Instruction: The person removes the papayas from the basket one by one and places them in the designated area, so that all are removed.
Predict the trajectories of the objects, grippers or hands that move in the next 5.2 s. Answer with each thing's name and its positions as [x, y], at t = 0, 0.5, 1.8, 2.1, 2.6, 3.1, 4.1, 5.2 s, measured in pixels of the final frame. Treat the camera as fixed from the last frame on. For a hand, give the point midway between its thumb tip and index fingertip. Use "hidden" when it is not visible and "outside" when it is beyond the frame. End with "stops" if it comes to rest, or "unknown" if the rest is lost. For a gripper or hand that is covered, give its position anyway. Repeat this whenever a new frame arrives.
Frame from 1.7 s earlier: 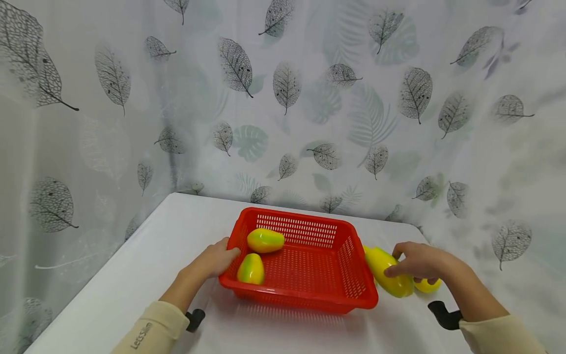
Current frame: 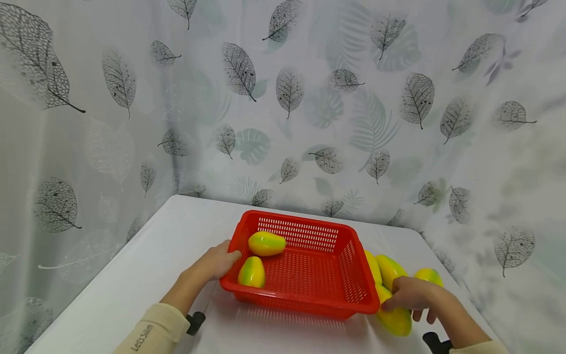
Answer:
right hand: [388, 303] [387, 305] [383, 304] [385, 292] [379, 271] [366, 260] [321, 244] [265, 256]

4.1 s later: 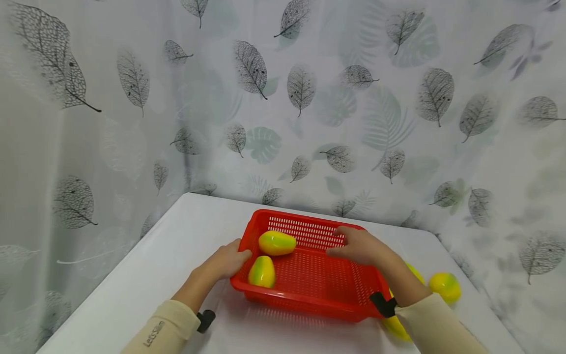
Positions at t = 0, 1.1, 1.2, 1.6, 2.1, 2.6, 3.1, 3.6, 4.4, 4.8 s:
yellow-green papaya: [262, 273] [262, 273] [262, 273] [262, 273] [263, 275] [264, 275] [270, 271] [278, 266] [306, 260] [324, 259]
right hand: [332, 245] [276, 256] [272, 258] [264, 268] [260, 272] [259, 277] [265, 271] [274, 265] [303, 257] [321, 256]

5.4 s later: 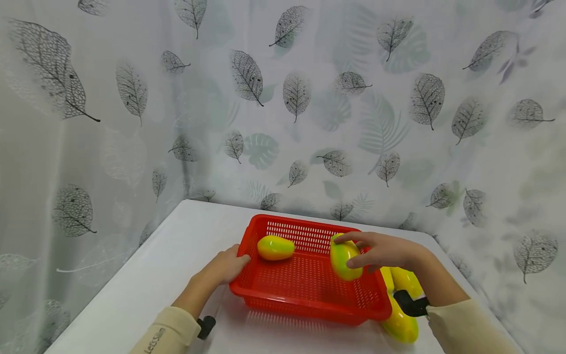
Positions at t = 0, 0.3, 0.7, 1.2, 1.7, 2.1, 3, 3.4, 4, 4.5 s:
yellow-green papaya: [346, 257] [358, 257] [381, 265] [408, 275] [423, 288] [429, 300] [430, 317] [430, 324] stops
right hand: [342, 255] [355, 256] [380, 263] [409, 270] [420, 281] [425, 291] [425, 310] [425, 312] stops

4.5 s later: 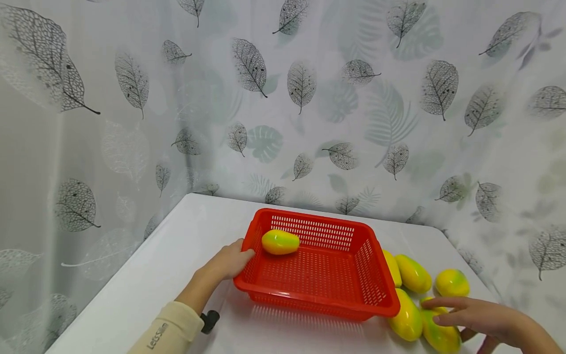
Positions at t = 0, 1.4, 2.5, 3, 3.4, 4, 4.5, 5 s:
yellow-green papaya: [440, 327] [434, 315] stops
right hand: [433, 313] [404, 266] [338, 243] [320, 237] [307, 236] [295, 234] [288, 239] [284, 250]

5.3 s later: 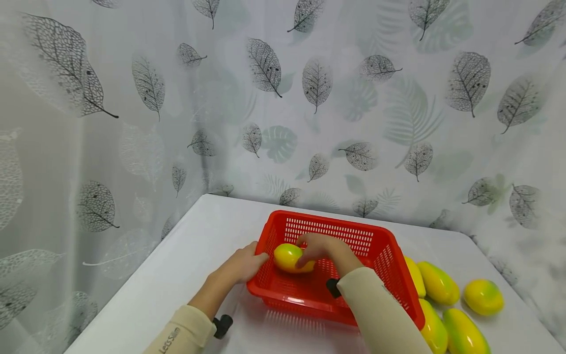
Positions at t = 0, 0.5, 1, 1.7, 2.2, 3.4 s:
yellow-green papaya: [294, 259] [301, 256] [320, 251] [343, 243] [360, 238] [431, 255]
right hand: [298, 260] [306, 256] [324, 253] [348, 246] [366, 240] [438, 254]

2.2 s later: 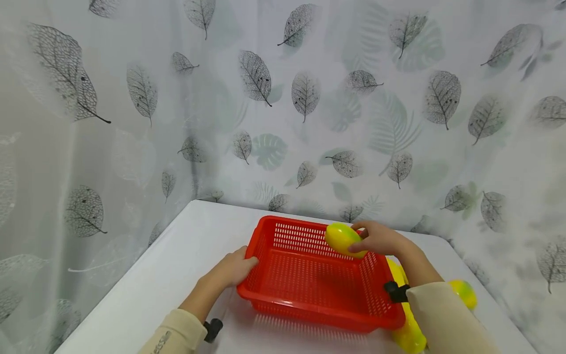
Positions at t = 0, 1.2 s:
yellow-green papaya: [346, 240] [410, 255]
right hand: [351, 242] [416, 255]

